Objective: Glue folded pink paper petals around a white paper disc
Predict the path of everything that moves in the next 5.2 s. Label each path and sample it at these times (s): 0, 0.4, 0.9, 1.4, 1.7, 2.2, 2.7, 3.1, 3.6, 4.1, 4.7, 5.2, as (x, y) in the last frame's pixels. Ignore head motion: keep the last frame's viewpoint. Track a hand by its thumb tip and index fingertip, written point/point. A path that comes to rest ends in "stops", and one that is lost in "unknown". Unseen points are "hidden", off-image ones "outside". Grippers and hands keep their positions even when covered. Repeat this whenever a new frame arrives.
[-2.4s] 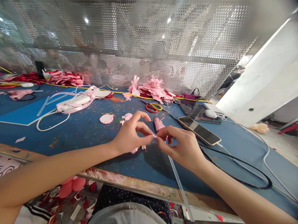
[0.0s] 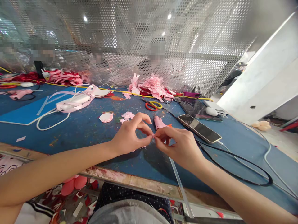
pink hot glue gun: (160, 124) (160, 124) (160, 124) (160, 124) (160, 124) (160, 124) (163, 127) (164, 122) (172, 112) (177, 111) (184, 109) (181, 110)
small pink paper petal: (153, 136) (154, 136) (152, 137) (144, 131) hidden hidden hidden hidden hidden hidden hidden hidden
small pink paper petal: hidden hidden hidden hidden hidden hidden hidden hidden hidden (145, 118) (152, 124) (152, 125)
left hand: (151, 136)/(149, 125) (151, 137)/(152, 127) (149, 137)/(150, 129) (143, 130)/(146, 122) (142, 135)/(147, 134) (127, 112)/(136, 115) (137, 121)/(136, 120) (135, 107)/(134, 109) (137, 109)/(135, 105) (144, 118)/(146, 118) (149, 123)/(156, 117) (150, 124)/(156, 121)
right hand: (159, 137)/(156, 140) (159, 137)/(157, 140) (158, 136)/(156, 141) (165, 127)/(166, 125) (168, 123)/(169, 123) (172, 130)/(168, 123) (173, 134)/(165, 129) (172, 129)/(168, 123) (168, 117)/(175, 123) (171, 115)/(179, 120) (175, 113)/(184, 118) (174, 114)/(183, 119)

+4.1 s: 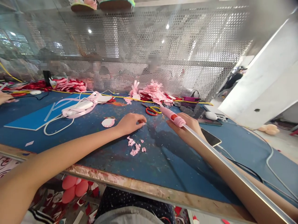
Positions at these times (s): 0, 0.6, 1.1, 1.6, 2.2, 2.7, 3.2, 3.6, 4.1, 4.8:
pink hot glue gun: (172, 116) (178, 115) (177, 116) (173, 119) (160, 129) stops
small pink paper petal: (145, 123) (152, 129) (152, 129) (150, 121) (154, 128) (155, 131) (156, 131) (157, 131) (156, 132) (155, 136)
left hand: (144, 123)/(146, 123) (148, 128)/(155, 122) (150, 128)/(155, 125) (150, 120)/(145, 112) (154, 127)/(145, 119) (156, 130)/(145, 120) (154, 131)/(145, 121) (156, 132)/(146, 121) (156, 132)/(146, 122) (151, 136)/(152, 129)
right hand: (168, 120)/(176, 125) (173, 118)/(181, 123) (172, 119)/(180, 123) (171, 123)/(176, 126) (160, 131)/(159, 131) (159, 132)/(156, 135) (157, 133)/(164, 132) (158, 132)/(168, 132) (160, 133)/(168, 136) (161, 136)/(163, 143)

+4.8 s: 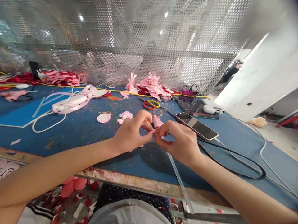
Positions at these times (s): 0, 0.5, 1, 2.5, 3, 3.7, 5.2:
small pink paper petal: (154, 131) (155, 127) (156, 127) (155, 132) (157, 123) (144, 128) hidden
left hand: (149, 131)/(150, 124) (153, 128)/(144, 119) (154, 131)/(147, 118) (152, 132)/(148, 124) (155, 128)/(147, 114) (145, 127)/(143, 115) (132, 137)/(137, 141)
right hand: (159, 131)/(162, 138) (160, 128)/(167, 133) (160, 129)/(170, 133) (159, 135)/(168, 147) (162, 126)/(174, 135) (162, 122)/(166, 121) (171, 114)/(171, 114)

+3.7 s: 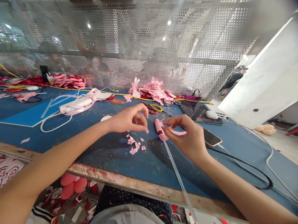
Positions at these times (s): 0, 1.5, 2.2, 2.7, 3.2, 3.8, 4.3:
pink hot glue gun: (161, 130) (161, 130) (161, 130) (161, 130) (162, 127) (162, 128) (168, 130)
smartphone: (206, 135) (206, 135) (206, 135) (206, 135) (206, 135) (206, 135) (195, 127)
left hand: (148, 131)/(146, 119) (135, 140)/(140, 144) (129, 118)/(136, 121) (128, 128)/(126, 127) (130, 114)/(131, 114) (132, 114)/(132, 113) (139, 116)/(138, 113)
right hand: (164, 126)/(169, 125) (173, 119)/(174, 119) (172, 128)/(167, 123) (169, 135)/(164, 131) (169, 134)/(165, 129) (170, 135)/(164, 130) (185, 130)/(185, 123)

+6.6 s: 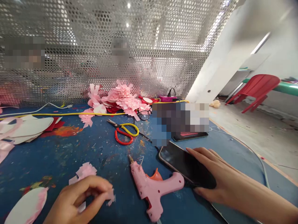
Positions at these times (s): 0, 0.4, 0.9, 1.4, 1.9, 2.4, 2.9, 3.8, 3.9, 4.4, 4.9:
pink hot glue gun: (150, 188) (141, 185) (157, 193) (146, 204) (143, 201) (117, 198) stops
smartphone: (189, 166) (185, 173) stops
small pink paper petal: hidden (116, 173) (112, 170) (111, 171) (109, 169) (120, 206) (117, 207) (119, 210) (118, 211) (116, 216) (116, 221)
right hand: (199, 181)/(183, 151) (160, 180)/(141, 169) (160, 181)/(146, 176) (152, 188)/(147, 195) (153, 185)/(146, 189) (135, 195)/(123, 193) (124, 209)/(115, 211) (127, 206)/(121, 218) (126, 207)/(120, 219) (125, 209)/outside (123, 215)/outside

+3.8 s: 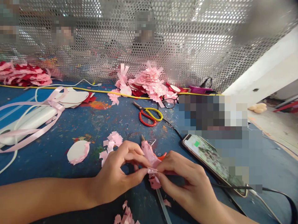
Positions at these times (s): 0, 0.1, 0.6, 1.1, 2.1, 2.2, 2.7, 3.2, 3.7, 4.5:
small pink paper petal: (152, 171) (152, 171) (151, 174) (150, 177) (150, 184) (150, 184) (152, 178) (152, 179) (143, 168) (135, 200)
left hand: (146, 169)/(145, 160) (146, 169)/(145, 161) (148, 174)/(145, 162) (144, 173)/(146, 165) (140, 183)/(145, 181) (140, 184)/(145, 182) (143, 177)/(146, 170) (145, 180)/(148, 172) (138, 166)/(136, 157) (127, 194)/(128, 181)
right hand: (159, 170)/(155, 176) (158, 171)/(154, 177) (158, 172)/(155, 181) (156, 175)/(154, 182) (154, 188)/(154, 194) (154, 187)/(153, 193) (156, 178)/(157, 182) (156, 177)/(157, 182) (166, 176)/(168, 176) (173, 156)/(175, 166)

